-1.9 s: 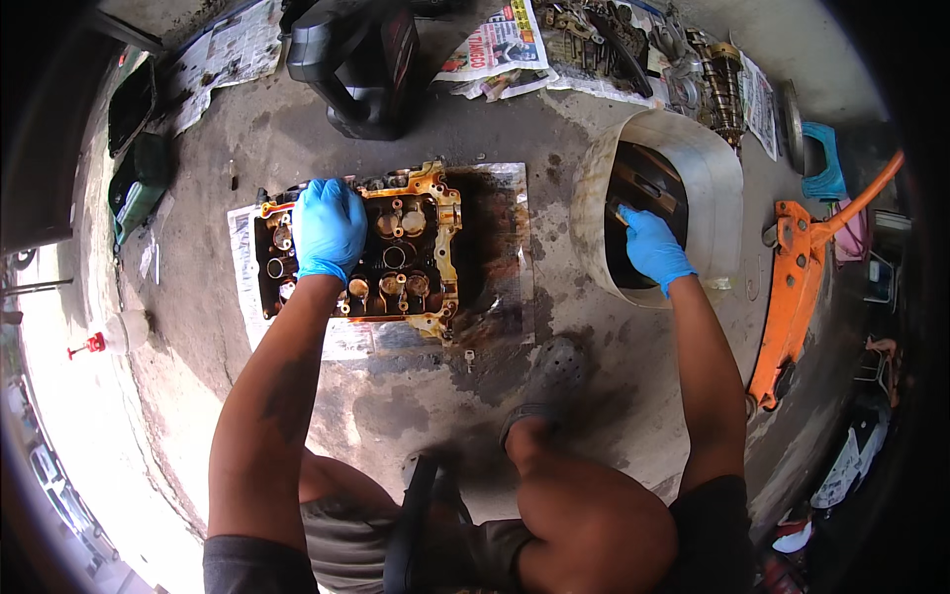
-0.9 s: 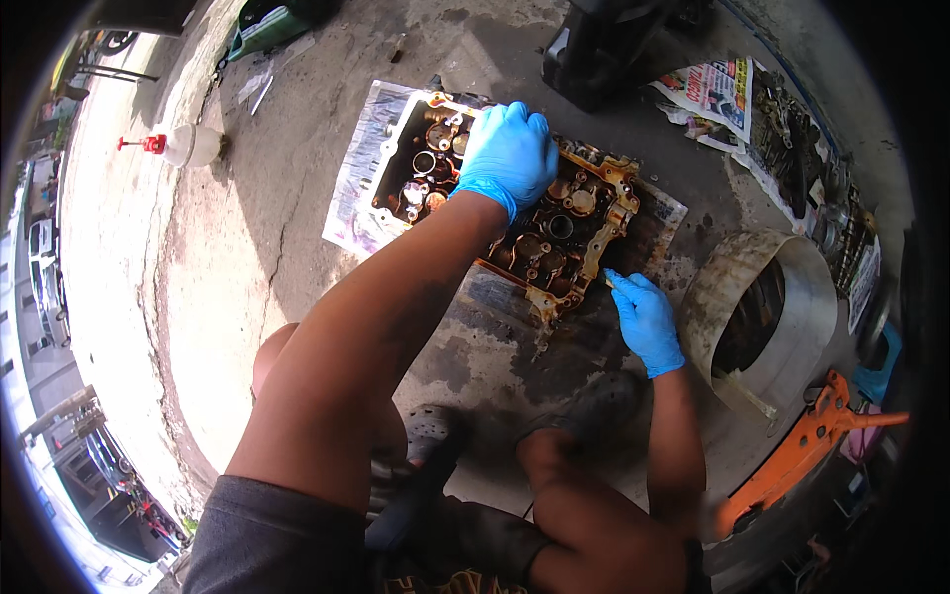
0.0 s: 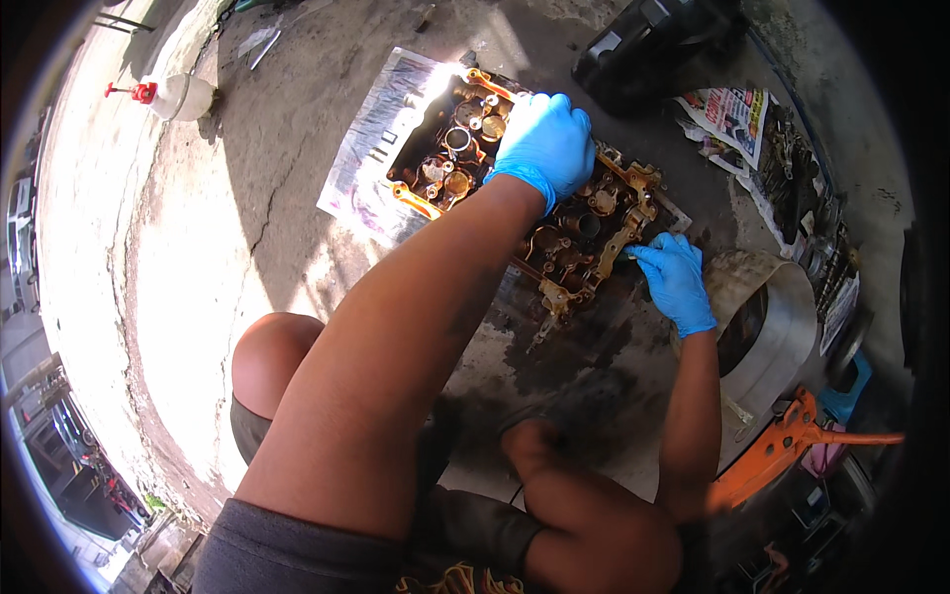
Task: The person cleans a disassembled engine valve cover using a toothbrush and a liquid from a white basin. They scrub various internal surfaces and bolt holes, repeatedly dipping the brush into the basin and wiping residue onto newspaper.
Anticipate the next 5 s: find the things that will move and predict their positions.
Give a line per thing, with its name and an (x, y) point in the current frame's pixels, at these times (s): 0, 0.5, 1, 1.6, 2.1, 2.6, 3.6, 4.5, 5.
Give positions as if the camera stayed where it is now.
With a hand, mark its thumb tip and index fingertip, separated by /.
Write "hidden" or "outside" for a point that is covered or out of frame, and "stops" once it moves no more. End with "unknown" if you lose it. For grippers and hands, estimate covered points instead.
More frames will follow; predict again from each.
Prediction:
yellow-handled toothbrush: (629, 258) (620, 263) (620, 263) (612, 272) (604, 293) (598, 288) (713, 309) (631, 247) (591, 289)
left hand: (585, 137)/(571, 132) (583, 137)/(570, 130) (581, 134)/(565, 128) (577, 134)/(562, 127) (570, 133)/(557, 127) (574, 135)/(557, 128) (544, 113)/(533, 110) (543, 120)/(536, 116) (547, 119)/(537, 118)
right hand: (637, 261)/(633, 255) (627, 272)/(623, 262) (627, 270)/(623, 258) (612, 284)/(616, 269) (605, 296)/(607, 285) (608, 291)/(611, 279) (711, 330)/(706, 322) (633, 298)/(640, 259) (603, 327)/(598, 299)

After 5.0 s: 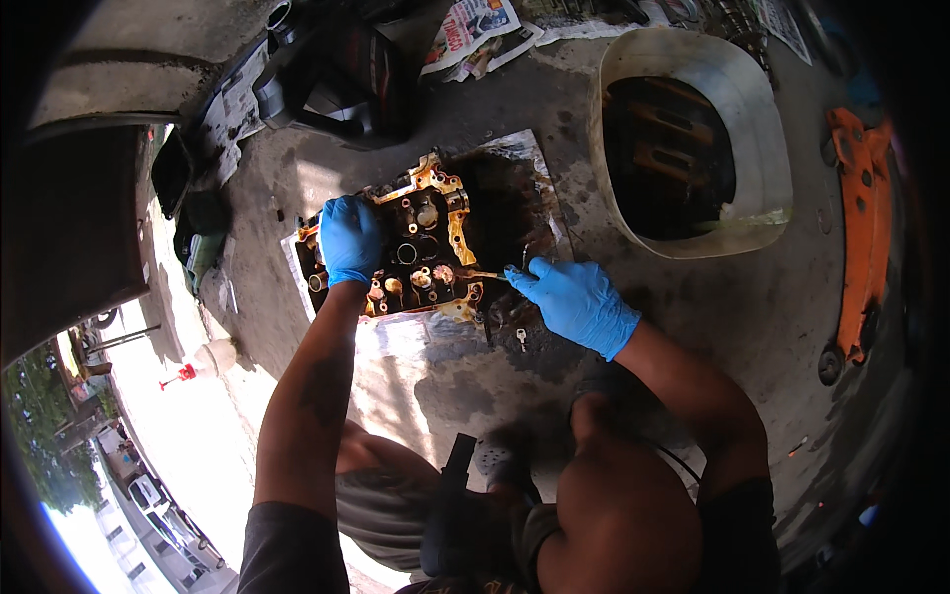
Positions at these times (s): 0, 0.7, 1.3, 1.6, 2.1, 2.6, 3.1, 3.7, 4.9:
yellow-handled toothbrush: (490, 275) (498, 283) (479, 330) (480, 321) (484, 314) (497, 320) (488, 324) (487, 328) (496, 318)
left hand: (361, 205)/(359, 210) (351, 207)/(352, 207) (348, 204)/(350, 207) (350, 205)/(350, 210) (350, 203)/(350, 206) (353, 203)/(353, 207) (353, 202)/(355, 205) (351, 202)/(352, 205) (338, 210)/(340, 213)
right hand: (532, 290)/(507, 274) (513, 304)/(505, 291) (487, 358)/(489, 347) (483, 366)/(484, 353) (494, 333)/(491, 323) (502, 349)/(496, 327) (499, 335)/(498, 327) (495, 345)/(492, 341) (510, 346)/(499, 327)

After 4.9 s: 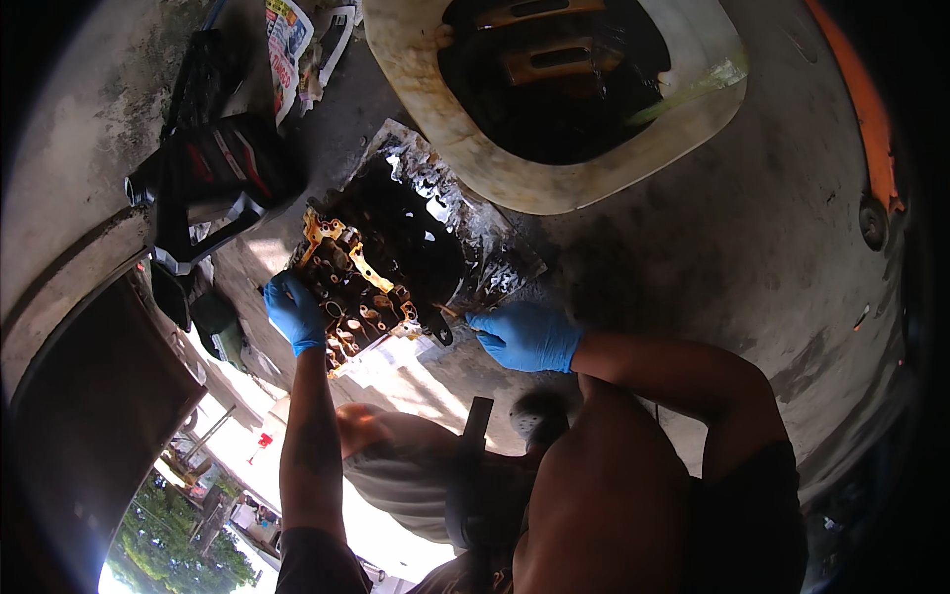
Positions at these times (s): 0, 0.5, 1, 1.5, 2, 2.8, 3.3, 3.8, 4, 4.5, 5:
yellow-handled toothbrush: (456, 313) (411, 261) (442, 277) (450, 290) (396, 262) (434, 214) (455, 219) (462, 270) (442, 286) (504, 45) (517, 84)
right hand: (479, 335)/(464, 319) (447, 260)/(433, 256) (463, 295)/(453, 282) (460, 300)/(457, 294) (400, 253)/(400, 261) (454, 194)/(422, 188) (458, 191)/(459, 186) (466, 280)/(457, 262) (449, 299)/(441, 279) (481, 45)/(509, 58) (550, 103)/(524, 83)

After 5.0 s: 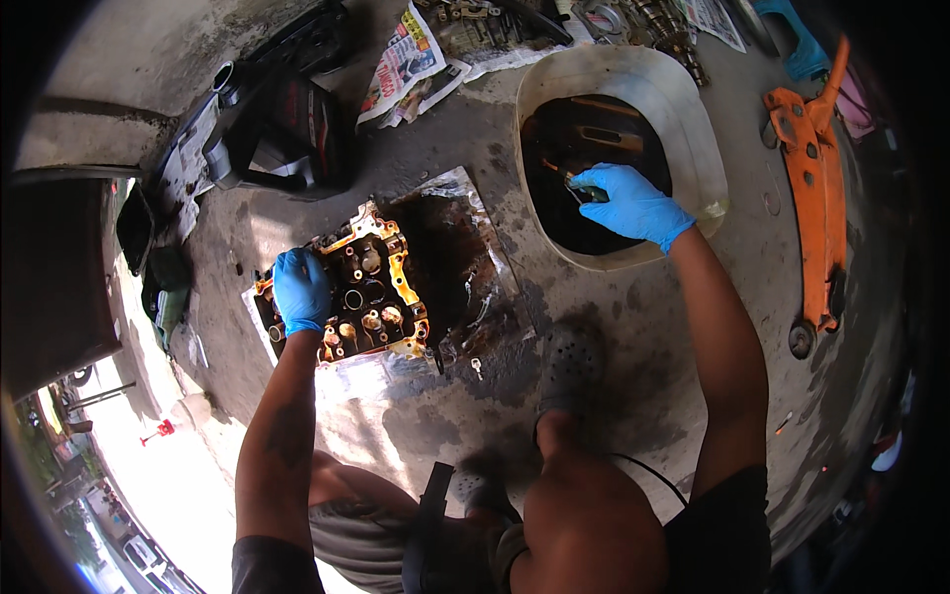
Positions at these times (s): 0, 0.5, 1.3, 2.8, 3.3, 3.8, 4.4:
yellow-handled toothbrush: (572, 183) (582, 176) hidden (477, 303) (436, 340) (440, 336) (445, 331)
right hand: (590, 204)/(576, 184) (647, 196)/(622, 163) (443, 268)/(448, 270) (504, 315)/(504, 310) (450, 355)/(446, 347) (441, 355)/(437, 346) (458, 366)/(451, 353)

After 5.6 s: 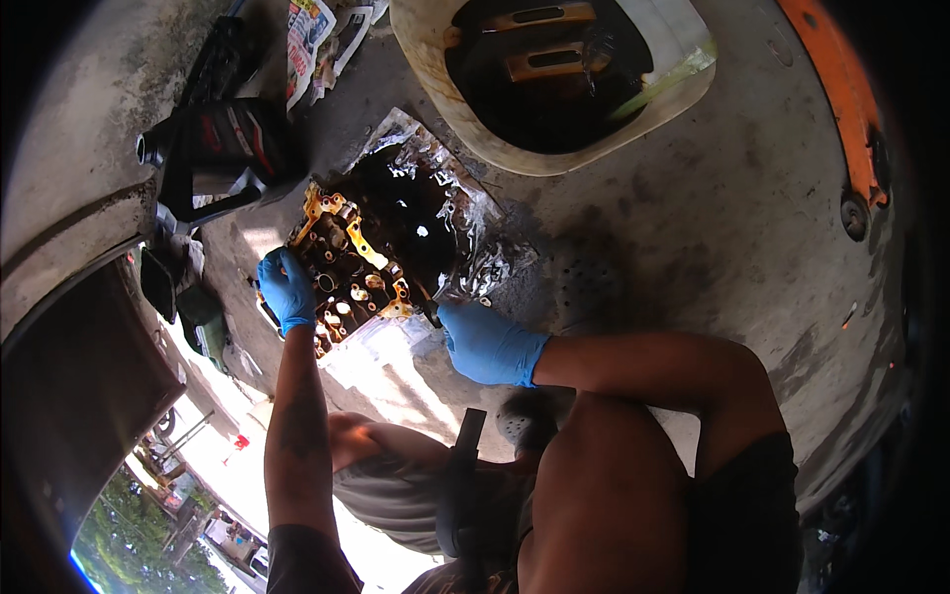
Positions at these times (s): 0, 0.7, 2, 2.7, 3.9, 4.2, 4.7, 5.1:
yellow-handled toothbrush: (430, 301) (410, 235) (408, 186) (432, 173) (432, 174) (440, 188) (405, 210) (389, 202)
left hand: (284, 252)/(285, 253) (288, 254)/(289, 253) (302, 243)/(298, 247) (303, 236)/(301, 241) (305, 238)/(300, 240) (304, 237)/(301, 238) (297, 248)/(296, 249) (293, 257)/(294, 256)
right hand: (452, 332)/(450, 322) (437, 256)/(426, 244) (413, 180)/(410, 179) (440, 172)/(436, 164) (441, 176)/(434, 165) (446, 192)/(441, 185) (419, 215)/(416, 206) (411, 211)/(406, 205)

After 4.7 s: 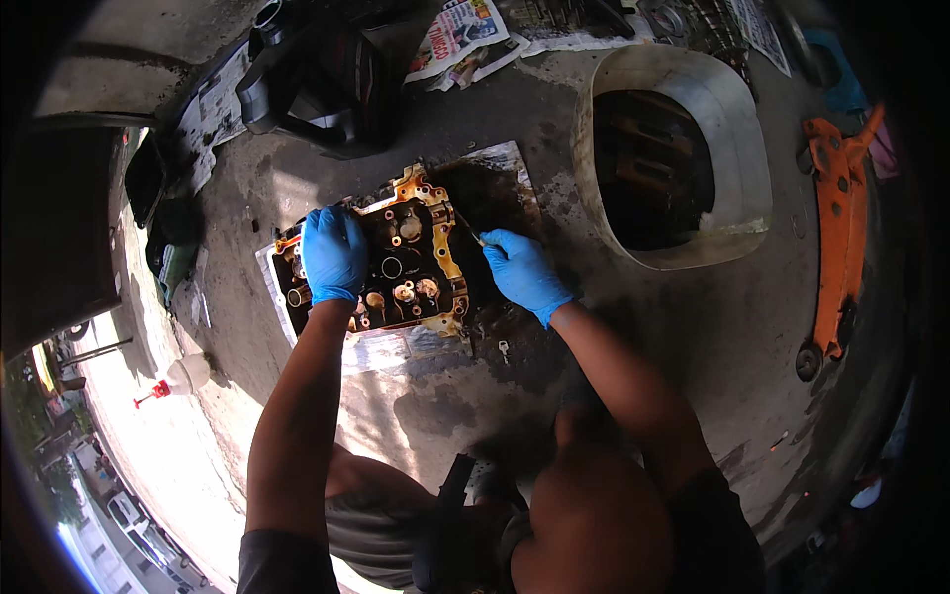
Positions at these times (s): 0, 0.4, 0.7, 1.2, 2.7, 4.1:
yellow-handled toothbrush: (472, 233) (458, 219) (452, 218) (452, 223) (457, 222) (608, 297)
left hand: (348, 217)/(343, 217) (336, 223)/(336, 223) (331, 229)/(333, 230) (323, 235)/(329, 232) (328, 235)/(334, 230) (338, 201)/(334, 206)
right hand: (485, 244)/(482, 235) (476, 236)/(471, 229) (474, 233)/(468, 224) (469, 247)/(467, 235) (483, 245)/(483, 246) (636, 338)/(642, 329)

